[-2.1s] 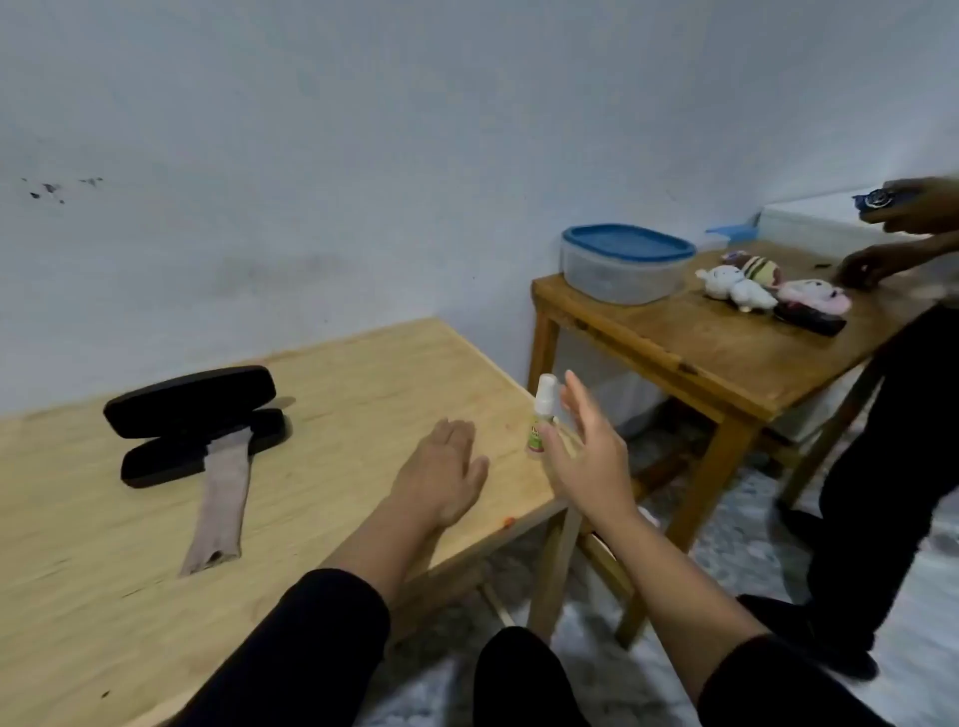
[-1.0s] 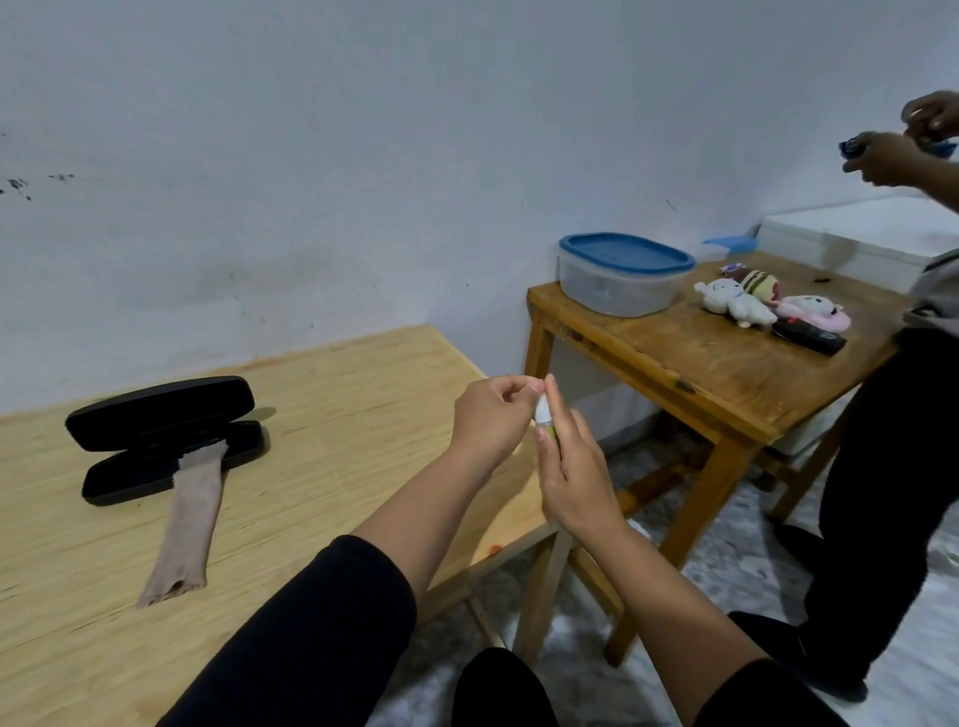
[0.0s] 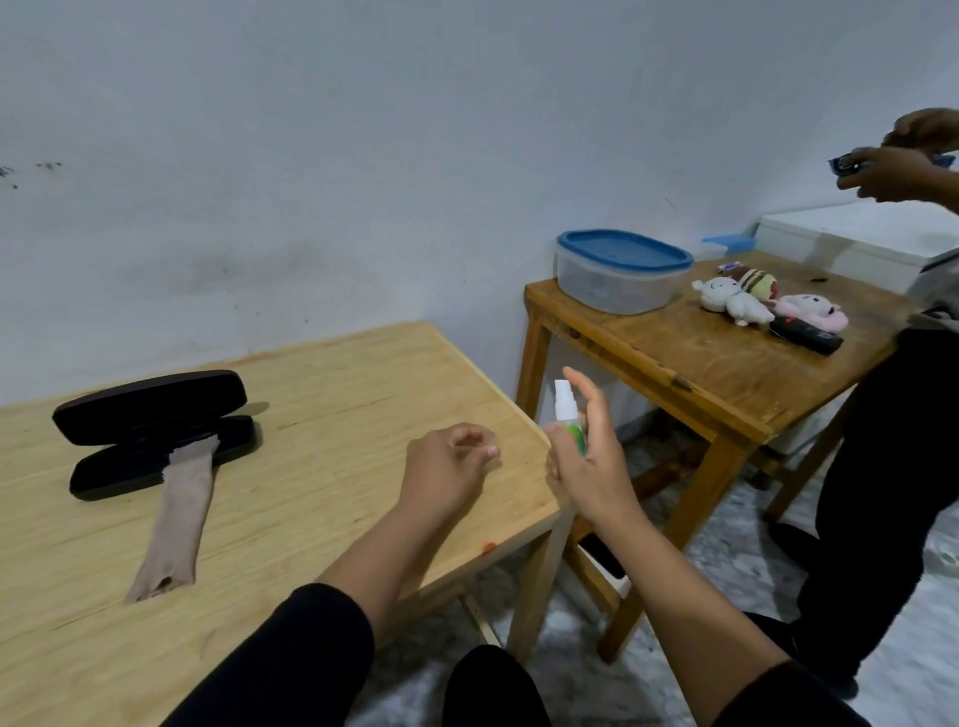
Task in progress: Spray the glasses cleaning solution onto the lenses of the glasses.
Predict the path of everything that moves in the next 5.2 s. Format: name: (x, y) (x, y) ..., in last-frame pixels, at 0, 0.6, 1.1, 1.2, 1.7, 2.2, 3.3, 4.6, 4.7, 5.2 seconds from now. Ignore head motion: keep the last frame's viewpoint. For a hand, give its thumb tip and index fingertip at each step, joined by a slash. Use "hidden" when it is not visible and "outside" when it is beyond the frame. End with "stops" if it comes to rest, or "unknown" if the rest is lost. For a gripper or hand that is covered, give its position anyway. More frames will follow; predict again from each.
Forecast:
small spray bottle with green label: (569, 423) (562, 432) (529, 405) (502, 392) (243, 382) outside outside outside outside outside
left hand: (497, 441)/(498, 440) (498, 457)/(488, 435) (400, 408)/(380, 395) (361, 397)/(338, 388) outside outside outside outside outside outside
right hand: (546, 419)/(560, 367) (546, 430)/(542, 389) (504, 396)/(507, 359) (478, 385)/(481, 347) (218, 385)/(199, 334) outside outside outside outside outside

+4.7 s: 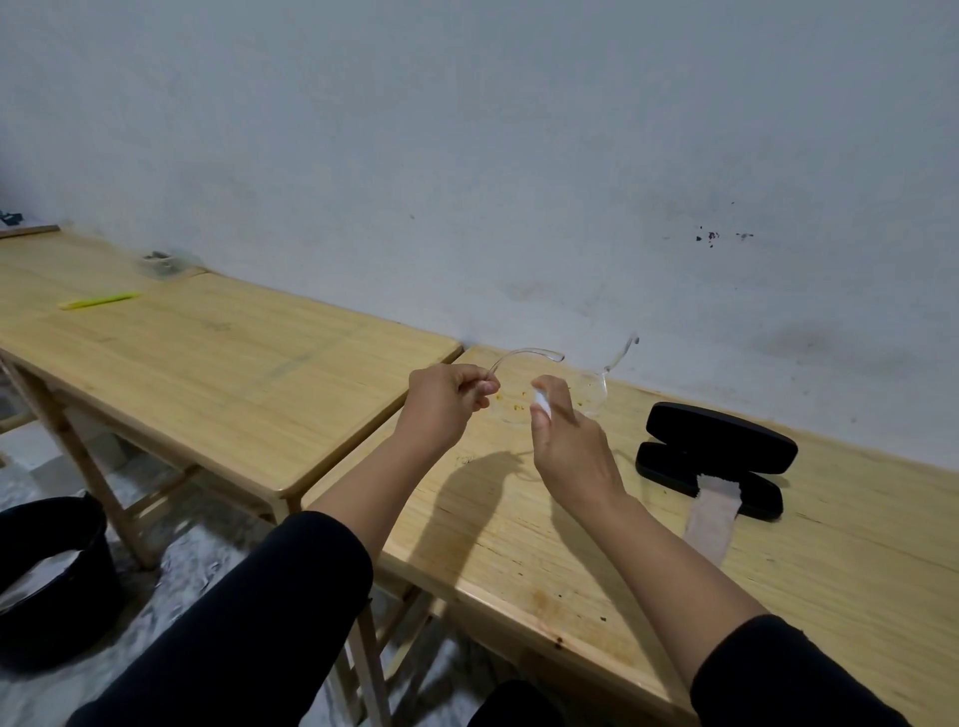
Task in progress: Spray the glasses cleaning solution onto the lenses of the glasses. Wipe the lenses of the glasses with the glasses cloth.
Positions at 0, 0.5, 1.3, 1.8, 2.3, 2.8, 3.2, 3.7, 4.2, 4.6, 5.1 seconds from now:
small spray bottle with green label: (542, 406) (612, 428) (578, 449) outside outside outside outside outside stops
clear-framed glasses: (562, 382) (551, 369) (554, 359) (688, 391) (875, 495) (880, 499) (828, 462) (631, 422) (566, 421) (578, 425) (576, 433)
beige glasses cloth: (712, 517) (712, 517) (712, 517) (712, 517) (712, 517) (712, 517) (712, 517) (712, 517) (712, 517) (701, 541) (698, 547)
left hand: (479, 384)/(493, 392) (481, 368)/(493, 371) (489, 360)/(501, 363) (642, 393)/(648, 396) (846, 498)/(851, 503) (860, 504)/(869, 514) (798, 467)/(811, 478) (583, 424)/(589, 427) (522, 420)/(528, 421) (530, 422)/(538, 424) (527, 431)/(536, 433)
right hand: (535, 404)/(534, 384) (616, 388)/(607, 382) (575, 421)/(570, 396) (958, 510)/outside outside outside outside (772, 511)/(753, 489) (699, 475)/(696, 458) (717, 491)/(709, 475) (683, 536)/(686, 515)

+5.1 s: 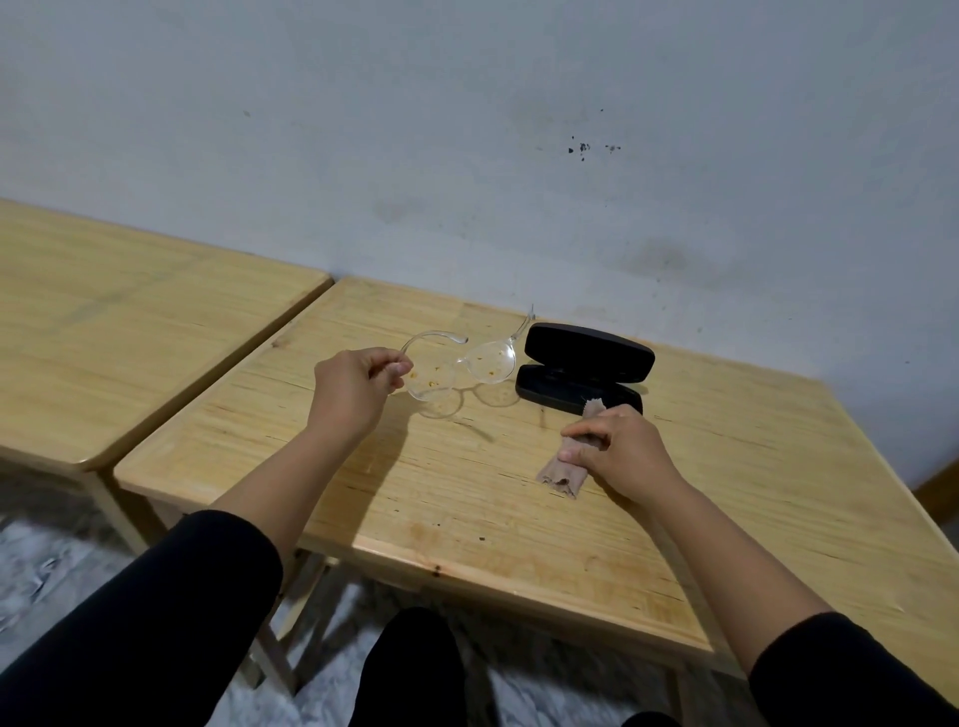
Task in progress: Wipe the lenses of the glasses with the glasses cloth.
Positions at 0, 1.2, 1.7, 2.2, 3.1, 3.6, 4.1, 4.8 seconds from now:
clear-framed glasses: (460, 363) (547, 394) (568, 384) (604, 384) (613, 379) (577, 387) (614, 389) (606, 388)
beige glasses cloth: (571, 457) (574, 397) (608, 394) (640, 385) (638, 381) (598, 430) (654, 389) (626, 398)
left hand: (399, 361)/(409, 363) (477, 382)/(490, 390) (491, 373)/(511, 375) (515, 379)/(548, 379) (521, 368)/(556, 369) (501, 363)/(523, 363) (519, 384)/(551, 387) (517, 378)/(548, 381)
right hand: (558, 449)/(561, 429) (577, 378)/(575, 378) (613, 390)/(625, 383) (656, 391)/(664, 374) (645, 381)/(648, 362) (611, 419)/(592, 417) (678, 391)/(677, 378) (638, 392)/(623, 390)

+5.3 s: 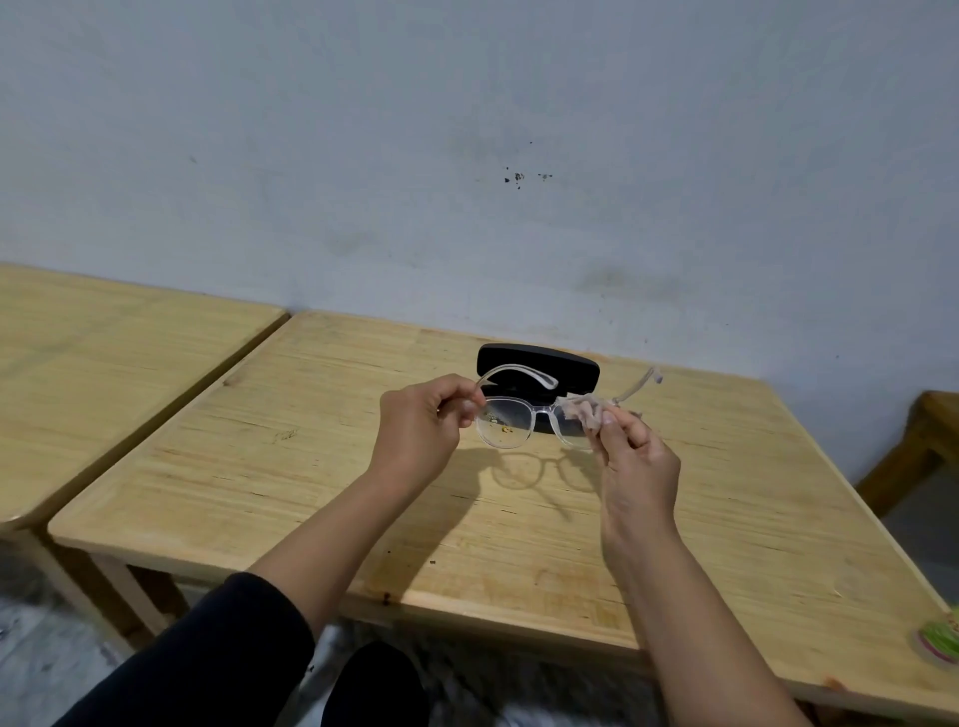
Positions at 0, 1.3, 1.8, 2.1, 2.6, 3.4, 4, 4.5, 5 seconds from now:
clear-framed glasses: (542, 411) (555, 412) (533, 418) (515, 403) (528, 395) (563, 401) (564, 405) (574, 402) (560, 406)
beige glasses cloth: (584, 411) (588, 409) (562, 453) (571, 438) (516, 421) (516, 419) (507, 417) (532, 411) (506, 421)
left hand: (456, 403)/(483, 406) (467, 408)/(495, 410) (452, 402)/(477, 402) (431, 396)/(457, 393) (458, 404)/(473, 402) (498, 414)/(509, 409) (484, 409)/(498, 406) (499, 416)/(516, 413) (490, 414)/(499, 410)
right hand: (600, 418)/(595, 407) (610, 408)/(603, 396) (566, 444)/(555, 447) (585, 436)/(573, 430) (524, 425)/(521, 418) (517, 414)/(517, 399) (506, 418)/(501, 407) (535, 424)/(539, 398) (502, 413)/(497, 417)

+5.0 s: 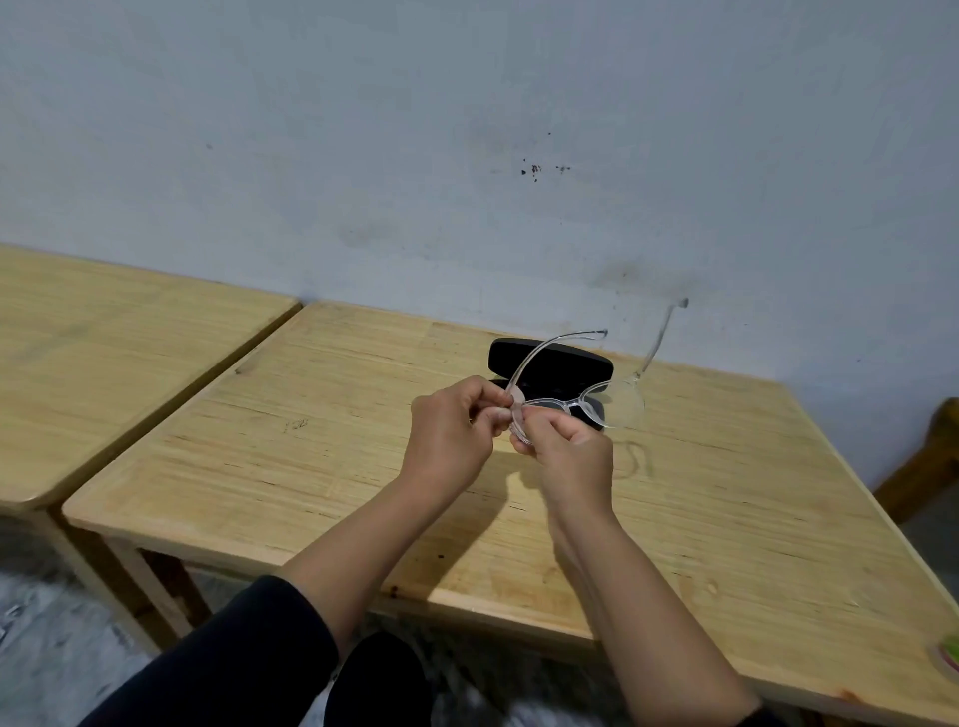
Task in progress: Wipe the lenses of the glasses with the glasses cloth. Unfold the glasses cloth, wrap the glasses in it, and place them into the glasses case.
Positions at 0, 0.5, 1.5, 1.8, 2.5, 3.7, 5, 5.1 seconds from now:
clear-framed glasses: (574, 403) (564, 397) (574, 407) (560, 400) (583, 402) (296, 422) (313, 429) (313, 429)
beige glasses cloth: (518, 417) (519, 422) (522, 428) (518, 436) (521, 412) (456, 451) (581, 450) (588, 453)
left hand: (502, 409)/(511, 405) (489, 406)/(500, 404) (498, 413)/(507, 413) (486, 405)/(495, 406) (499, 408)/(508, 406) (206, 424)/(217, 405) (547, 419)/(554, 445) (559, 431)/(568, 441)
right hand: (515, 408)/(509, 412) (541, 422)/(532, 410) (525, 423)/(510, 428) (540, 432)/(520, 431) (523, 419)/(522, 403) (467, 466)/(458, 455) (559, 455)/(580, 407) (570, 460)/(586, 418)

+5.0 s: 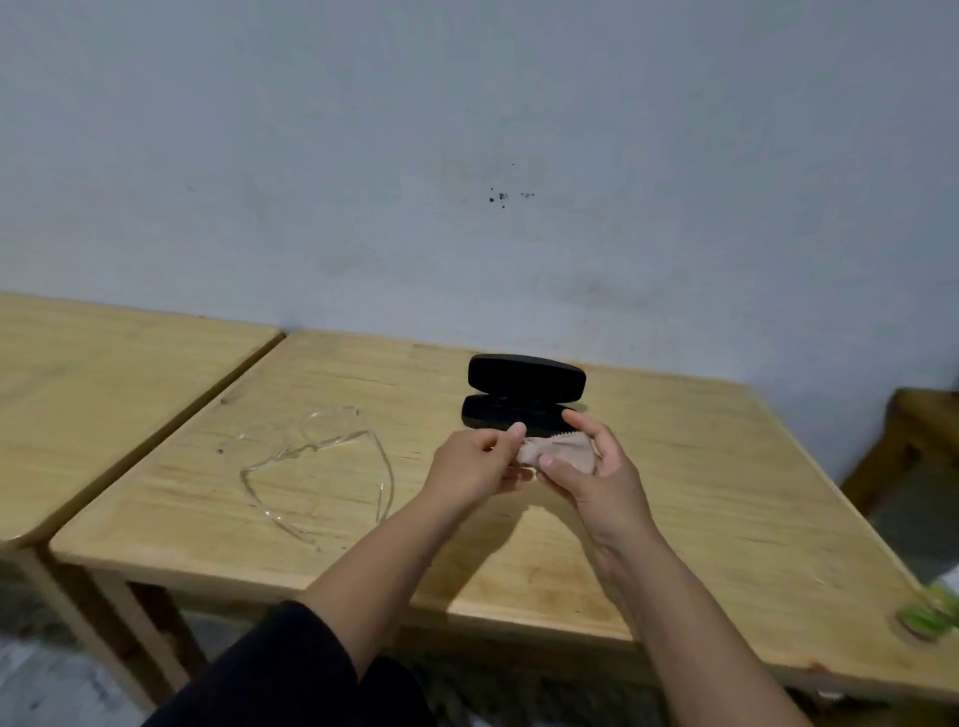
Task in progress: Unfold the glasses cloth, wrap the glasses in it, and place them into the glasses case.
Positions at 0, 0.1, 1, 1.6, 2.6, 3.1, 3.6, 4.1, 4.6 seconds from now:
beige glasses cloth: (557, 453) (565, 455) (556, 479) (583, 439) (580, 464) (570, 442) (556, 429) (582, 374) (552, 519)
left hand: (524, 426)/(533, 451) (537, 437)/(545, 445) (568, 431)/(567, 420) (574, 394)/(572, 383) (578, 386)/(583, 387) (536, 369)/(544, 365) (505, 343)/(510, 337) (520, 321)/(530, 315) (490, 563)/(496, 551)
right hand: (537, 458)/(554, 412) (548, 462)/(561, 422) (572, 434)/(570, 432) (601, 393)/(608, 393) (576, 434)/(597, 405) (607, 410)/(608, 408) (640, 398)/(640, 389) (663, 342)/(665, 335) (615, 575)/(614, 565)

